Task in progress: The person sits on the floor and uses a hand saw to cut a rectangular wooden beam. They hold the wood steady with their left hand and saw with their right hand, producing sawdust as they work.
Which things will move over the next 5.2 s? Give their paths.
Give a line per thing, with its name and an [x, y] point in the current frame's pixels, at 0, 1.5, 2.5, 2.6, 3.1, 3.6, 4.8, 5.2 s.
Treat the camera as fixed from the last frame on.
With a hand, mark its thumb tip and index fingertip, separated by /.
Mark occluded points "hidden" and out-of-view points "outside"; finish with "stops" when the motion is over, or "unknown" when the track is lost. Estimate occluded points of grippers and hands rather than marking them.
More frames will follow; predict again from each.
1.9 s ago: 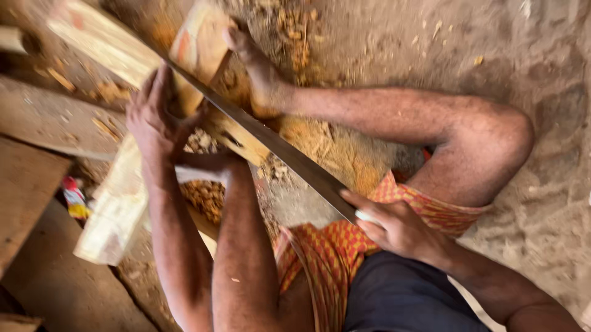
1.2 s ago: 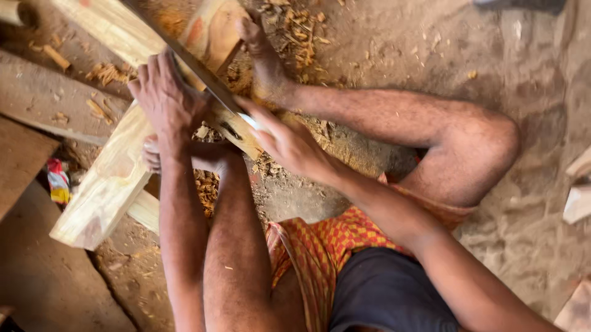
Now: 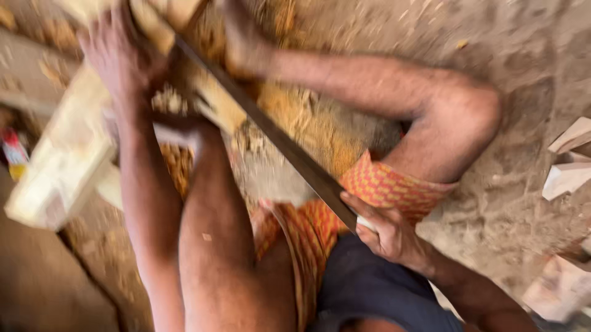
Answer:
hand saw with white handle: [261, 120] [296, 51] [219, 26] [219, 28] [285, 88] outside [289, 61] [275, 41]
thick pale wooden beam with mortised end: [97, 97] [89, 95] [105, 104] [106, 104] [112, 94] [101, 111] [95, 98] [82, 91]
left hand: [175, 41]/outside [167, 54]/outside [197, 47]/outside [197, 46]/outside [198, 51]/outside [199, 42]/outside [182, 31]/outside [200, 23]/outside
right hand: [357, 220]/[348, 189] [400, 199]/[386, 186] [338, 138]/[328, 133] [337, 136]/[330, 137] [390, 197]/[380, 168] [257, 55]/[244, 38] [396, 178]/[391, 135] [373, 149]/[373, 150]

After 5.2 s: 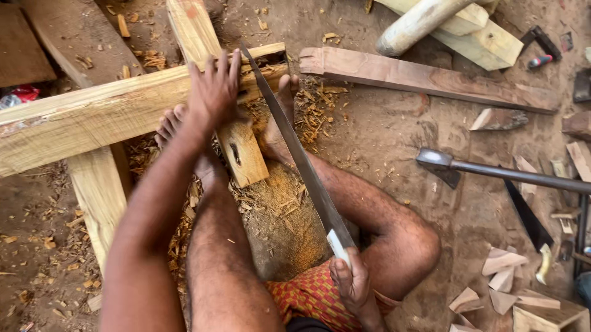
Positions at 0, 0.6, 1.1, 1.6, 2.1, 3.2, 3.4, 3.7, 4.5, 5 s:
hand saw with white handle: [295, 152] [304, 189] [296, 169] [296, 208] [257, 94] [240, 58] [288, 168] [247, 73] [257, 104] [237, 80]
thick pale wooden beam with mortised end: [129, 108] [132, 114] [134, 119] [136, 123] [136, 124] [131, 124] [137, 129] [133, 126] [140, 123] [144, 118]
left hand: [249, 117]/[233, 41] [229, 108]/[224, 65] [227, 96]/[219, 51] [220, 120]/[220, 83] [224, 110]/[225, 76] [224, 109]/[227, 76] [227, 114]/[231, 74] [223, 99]/[234, 70] [220, 116]/[226, 77] [207, 127]/[216, 85]
right hand: [337, 258]/[335, 260] [334, 289]/[329, 277] [345, 272]/[339, 262] [338, 301]/[337, 272] [290, 177]/[289, 155] [265, 120]/[260, 106] [328, 263]/[327, 238] [275, 144]/[269, 132] [277, 169]/[269, 162] [253, 143]/[255, 124]

